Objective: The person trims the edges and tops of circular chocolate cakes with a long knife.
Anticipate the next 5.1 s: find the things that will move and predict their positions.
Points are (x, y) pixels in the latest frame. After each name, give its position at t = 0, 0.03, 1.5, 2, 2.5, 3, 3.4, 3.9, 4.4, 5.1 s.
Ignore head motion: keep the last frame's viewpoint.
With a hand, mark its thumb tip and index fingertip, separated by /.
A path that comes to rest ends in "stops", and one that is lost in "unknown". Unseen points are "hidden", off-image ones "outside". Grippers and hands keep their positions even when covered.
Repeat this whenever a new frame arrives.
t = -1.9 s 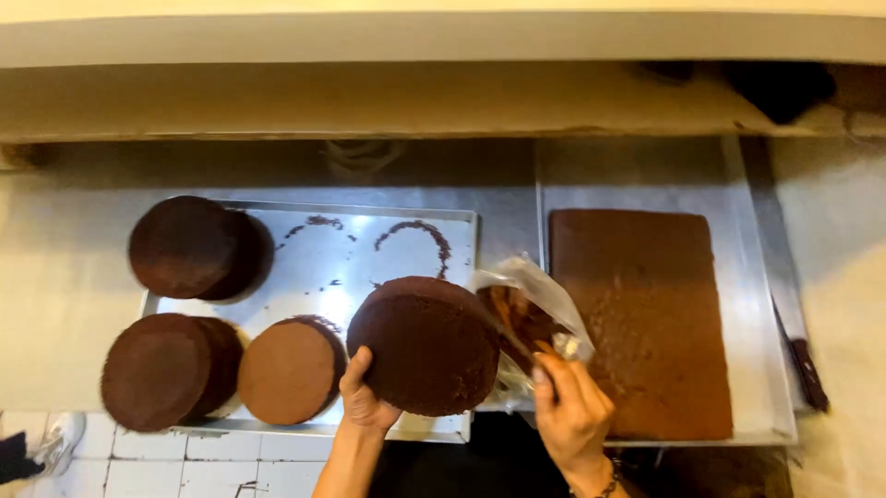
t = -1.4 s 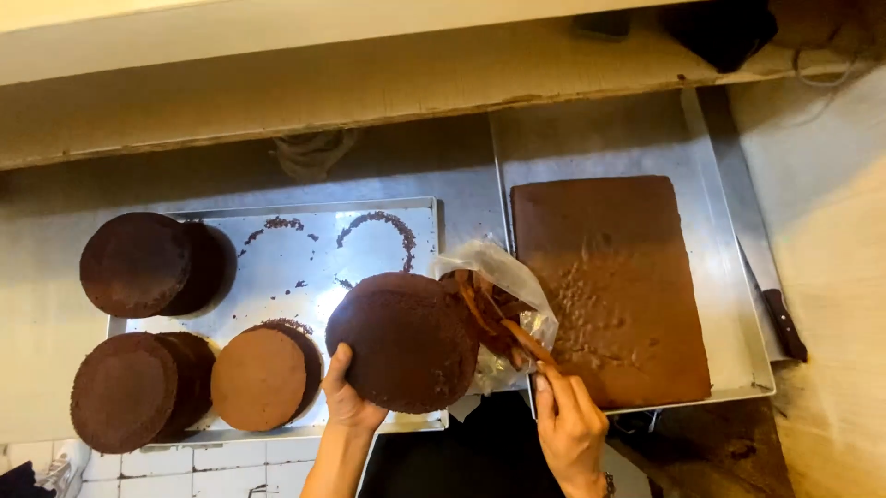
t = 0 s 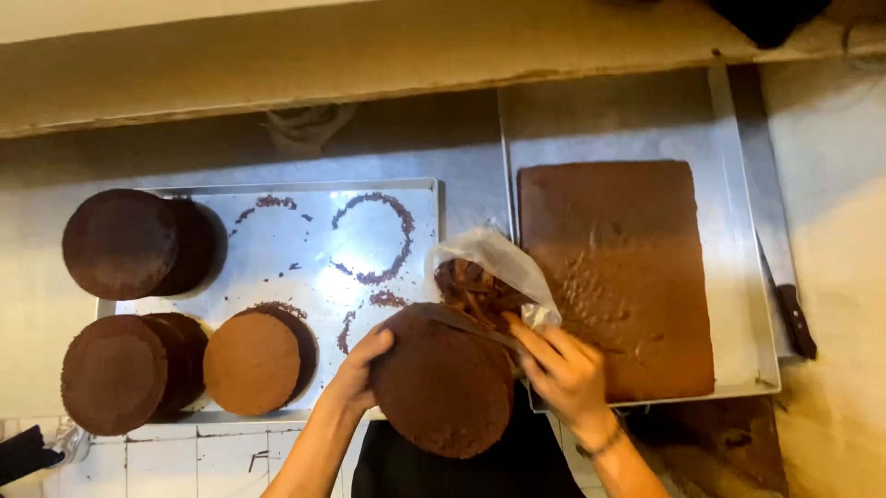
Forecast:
round chocolate cake layer with a light brown face: (442, 382) (444, 386) (437, 368) (436, 390) (429, 400) (451, 377) (408, 359) (427, 391) (448, 417) (461, 362)
black-handled serrated knife: (485, 333) (479, 331) (502, 338) (472, 332) (489, 344) (503, 311) (486, 326) (493, 354) (464, 353) (525, 304)
left hand: (383, 330)/(419, 318) (385, 332)/(423, 320) (366, 331)/(412, 316) (382, 337)/(419, 317) (396, 338)/(433, 322) (408, 303)/(445, 300) (327, 341)/(381, 316) (360, 338)/(402, 323) (417, 357)/(442, 354) (371, 293)/(448, 293)
right hand: (529, 347)/(522, 323) (525, 347)/(517, 322) (535, 357)/(540, 339) (518, 353)/(515, 333) (528, 361)/(525, 341) (516, 327)/(489, 352) (516, 356)/(521, 340) (521, 366)/(526, 347) (514, 371)/(511, 355) (536, 328)/(504, 343)

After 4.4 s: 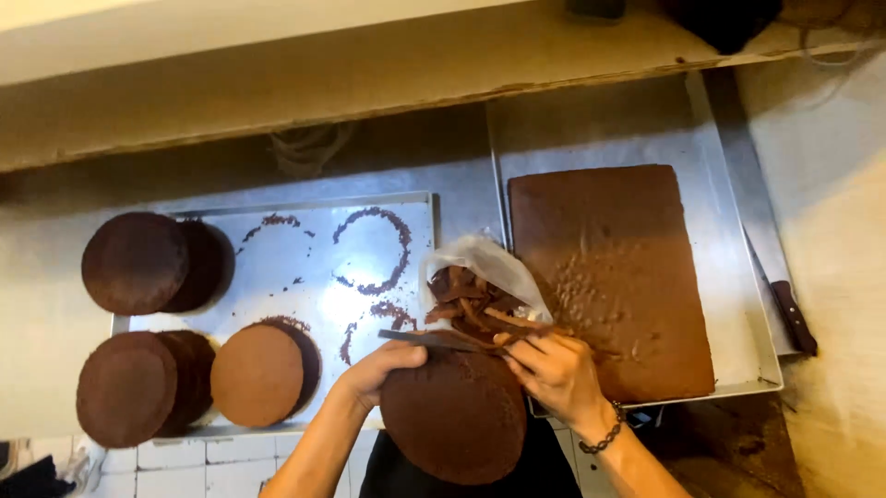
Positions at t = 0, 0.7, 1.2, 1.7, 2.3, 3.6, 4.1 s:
round chocolate cake layer with a light brown face: (451, 412) (460, 353) (421, 351) (442, 378) (456, 375) (403, 365) (314, 350)
black-handled serrated knife: (464, 344) (522, 296) (509, 327) (465, 317) (517, 291) (445, 264) (408, 301)
left hand: (418, 352)/(444, 352) (371, 284)/(446, 286) (349, 329)/(400, 307) (386, 335)/(425, 334) (407, 323)/(454, 313) (348, 339)/(382, 325) (368, 390)/(319, 333)
right hand: (513, 360)/(509, 344) (533, 318)/(503, 336) (535, 341)/(545, 329) (515, 342)/(516, 317) (529, 316)/(529, 310) (445, 312)/(439, 285) (427, 347)/(424, 339)

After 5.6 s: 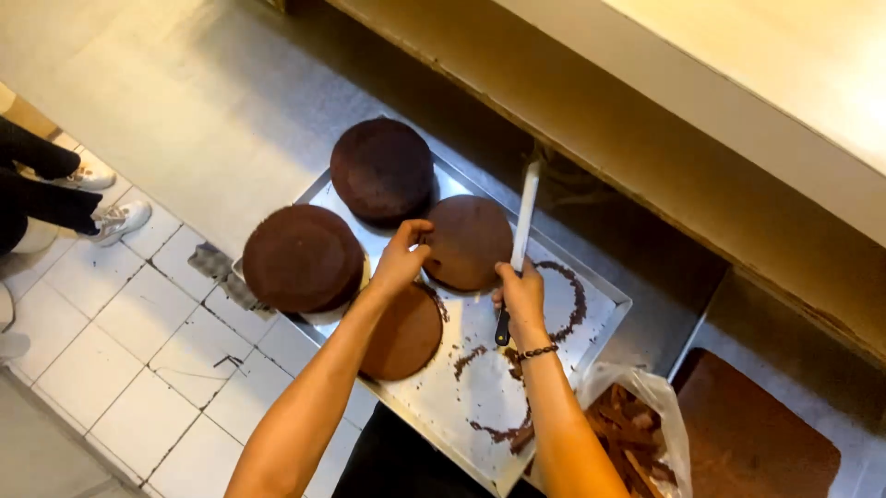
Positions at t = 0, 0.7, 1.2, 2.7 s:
black-handled serrated knife: (519, 249) (528, 291) outside hidden
long cake knife with a reddish-brown handle: outside outside outside (556, 469)
metal baking tray of round cakes: (436, 307) (436, 307) (436, 307) (460, 294)
left hand: (426, 248)/(427, 225) (429, 265)/(426, 250) (547, 378)/(553, 361) (333, 191)/(325, 191)
right hand: (499, 264)/(502, 256) (515, 305)/(517, 293) outside (474, 486)/(473, 478)

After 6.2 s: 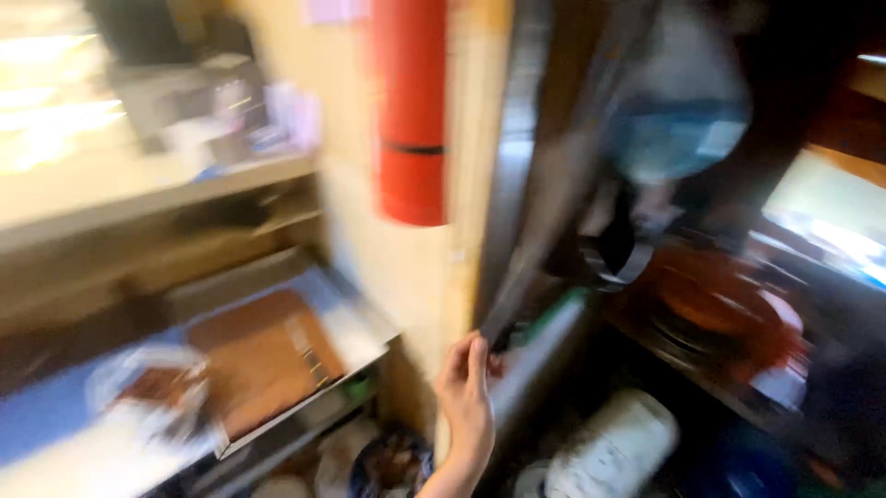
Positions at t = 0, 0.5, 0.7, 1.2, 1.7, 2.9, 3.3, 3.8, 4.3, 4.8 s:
long steel ruler: (519, 180) (196, 416) outside hidden outside outside outside outside outside (91, 460)

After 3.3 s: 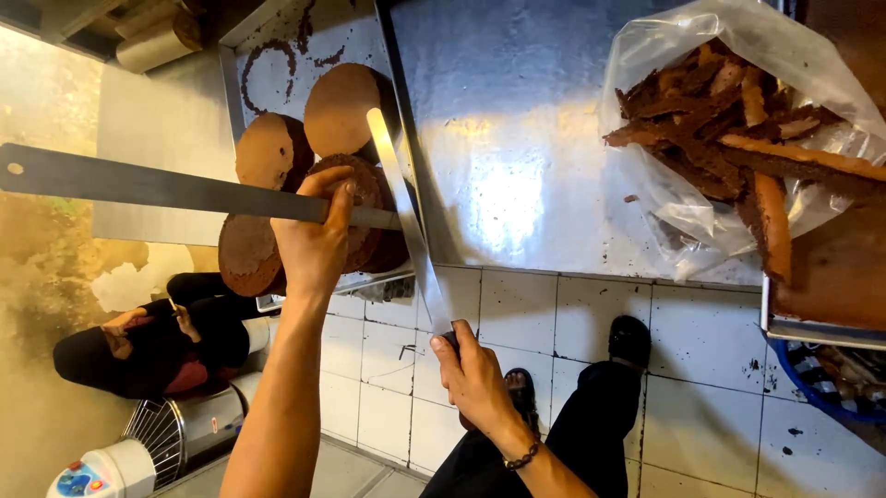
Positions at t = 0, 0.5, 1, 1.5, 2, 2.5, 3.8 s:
long cake knife with a reddish-brown handle: (417, 256) (417, 257) (416, 248) (425, 279) (429, 299) (400, 279) (353, 288)
long steel ruler: (197, 194) (197, 199) (466, 182) (558, 161) stops
left hand: (350, 184)/(348, 174) (350, 189)/(348, 176) (484, 146)/(457, 131) (347, 235)/(323, 195) (344, 248)/(327, 203) (344, 251)/(329, 206) (316, 251)/(294, 208)
right hand: (433, 341)/(441, 344) (436, 341)/(440, 346) (444, 352)/(448, 328) (440, 354)/(439, 364) (435, 372)/(435, 379) (407, 341)/(414, 348) (360, 333)/(368, 346)

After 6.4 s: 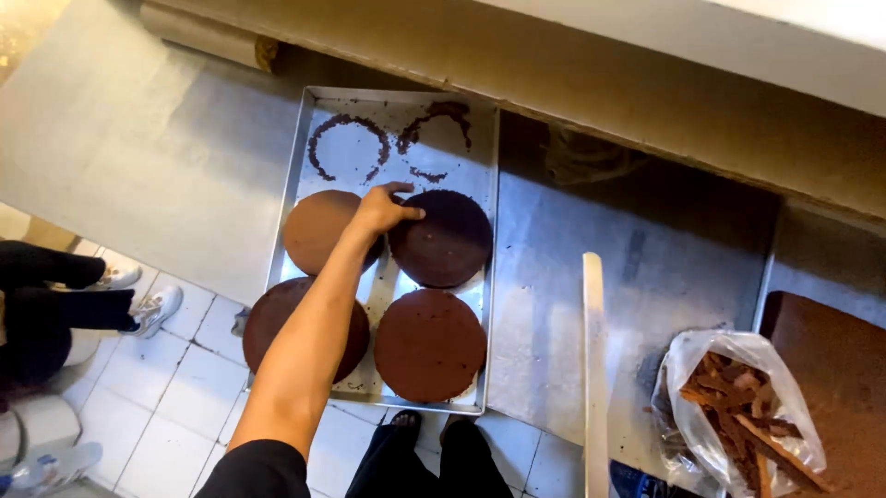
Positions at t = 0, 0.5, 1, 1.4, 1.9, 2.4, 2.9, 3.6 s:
long cake knife with a reddish-brown handle: hidden (471, 383) (364, 400) (353, 413) (338, 447) (326, 400) (308, 406) (284, 395)
left hand: (418, 214)/(409, 188) (292, 266)/(288, 230) (288, 418)/(304, 353) (296, 425)/(313, 359) (298, 419)/(313, 357) (299, 420)/(313, 354) (297, 417)/(310, 354) (250, 341)/(246, 311)

